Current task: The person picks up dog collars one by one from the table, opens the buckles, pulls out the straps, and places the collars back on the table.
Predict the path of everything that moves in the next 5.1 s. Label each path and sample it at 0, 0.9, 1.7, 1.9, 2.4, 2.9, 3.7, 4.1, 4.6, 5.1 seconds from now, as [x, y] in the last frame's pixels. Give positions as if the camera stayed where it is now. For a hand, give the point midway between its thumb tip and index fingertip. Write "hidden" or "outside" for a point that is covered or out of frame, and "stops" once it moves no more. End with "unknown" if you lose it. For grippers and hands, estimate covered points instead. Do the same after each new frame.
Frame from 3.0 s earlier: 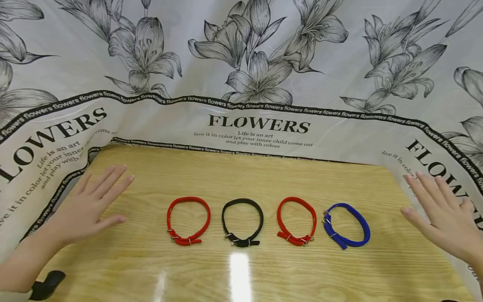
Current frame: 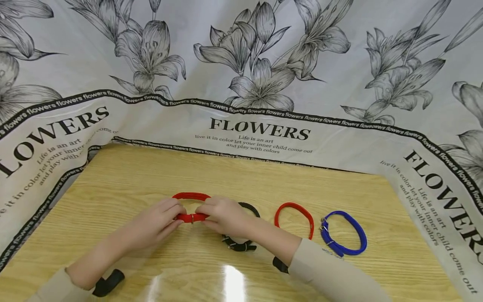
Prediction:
red dog collar: [192, 210] [214, 212] [225, 222] [223, 228] [225, 228] [230, 230] [230, 232] [228, 234] [230, 234] [220, 221]
left hand: [195, 219] [214, 209] [225, 217] [225, 219] [228, 219] [228, 218] [226, 209] [226, 207] [225, 207] [229, 217]
right hand: [207, 218] [230, 213] [238, 215] [232, 217] [229, 215] [234, 214] [239, 208] [239, 207] [245, 212] [254, 201]

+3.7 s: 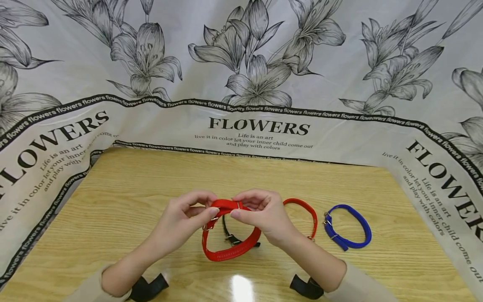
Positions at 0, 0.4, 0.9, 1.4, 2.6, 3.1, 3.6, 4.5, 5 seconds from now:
red dog collar: [230, 230] [229, 231] [230, 232] [220, 220] [224, 213] [220, 215] [218, 216] [221, 217] [222, 219]
right hand: [238, 206] [239, 205] [244, 209] [254, 198] [255, 195] [261, 195] [267, 194] [268, 195] [259, 200]

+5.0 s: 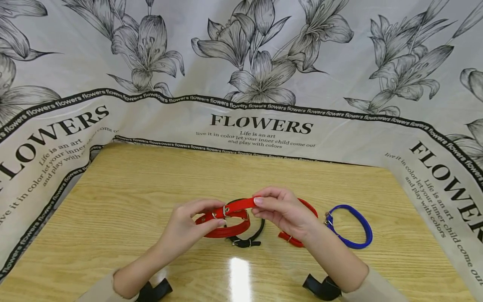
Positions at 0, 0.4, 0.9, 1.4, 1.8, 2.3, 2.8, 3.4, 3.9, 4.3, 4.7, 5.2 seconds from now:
red dog collar: [224, 218] [221, 217] [220, 216] [224, 216] [228, 216] [228, 216] [229, 216] [228, 217] [226, 222] [224, 231] [226, 230] [231, 236]
left hand: [233, 214] [231, 212] [225, 205] [226, 208] [225, 211] [224, 213] [225, 212] [222, 213] [223, 216] [226, 217] [225, 216] [227, 227]
right hand: [262, 200] [259, 200] [251, 212] [251, 213] [255, 212] [257, 211] [260, 212] [262, 209] [258, 215] [249, 221] [253, 214] [256, 225]

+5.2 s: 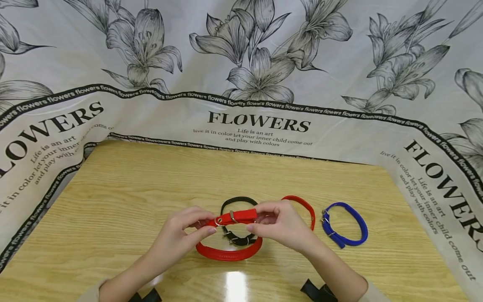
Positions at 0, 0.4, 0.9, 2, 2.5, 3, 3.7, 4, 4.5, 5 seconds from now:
red dog collar: [229, 235] [230, 232] [231, 233] [233, 227] [233, 230] [233, 235] [240, 236] [241, 231] [246, 195] [254, 163]
left hand: [225, 226] [228, 224] [231, 223] [221, 219] [232, 220] [231, 223] [207, 208] [198, 192] [188, 164] [186, 150]
right hand: [255, 223] [254, 219] [256, 221] [266, 209] [260, 214] [259, 217] [291, 200] [304, 190] [324, 168] [339, 157]

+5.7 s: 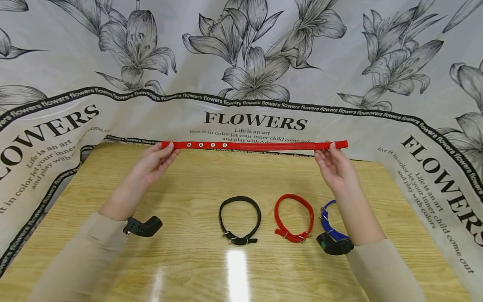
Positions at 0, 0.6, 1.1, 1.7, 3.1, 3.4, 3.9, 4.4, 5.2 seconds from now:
red dog collar: [254, 146] [249, 147] [244, 158] [245, 162] stops
left hand: [181, 143] [185, 143] [193, 149] [192, 153] [179, 154] [187, 158] [210, 187] [235, 226] [248, 240]
right hand: [335, 143] [318, 145] [307, 155] [307, 160] [330, 159] [326, 158] [299, 177] [267, 213] [252, 239]

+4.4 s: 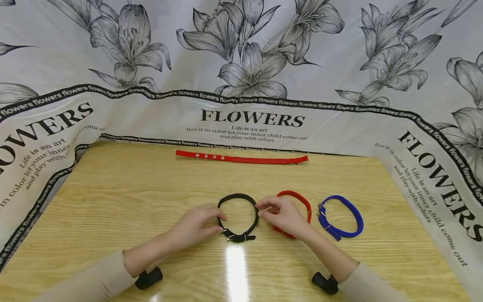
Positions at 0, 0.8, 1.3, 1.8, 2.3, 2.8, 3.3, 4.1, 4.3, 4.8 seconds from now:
black dog collar: [238, 218] [238, 218] [238, 218] [239, 211] [239, 217] [236, 218] [234, 221] [243, 225] [243, 225] [241, 228]
left hand: [233, 224] [246, 238] [242, 238] [244, 229] [246, 225] [244, 217] [239, 215] [242, 216] [241, 216] [239, 212]
right hand: [264, 210] [250, 236] [249, 239] [251, 229] [253, 223] [250, 214] [243, 215] [245, 219] [247, 217] [250, 216]

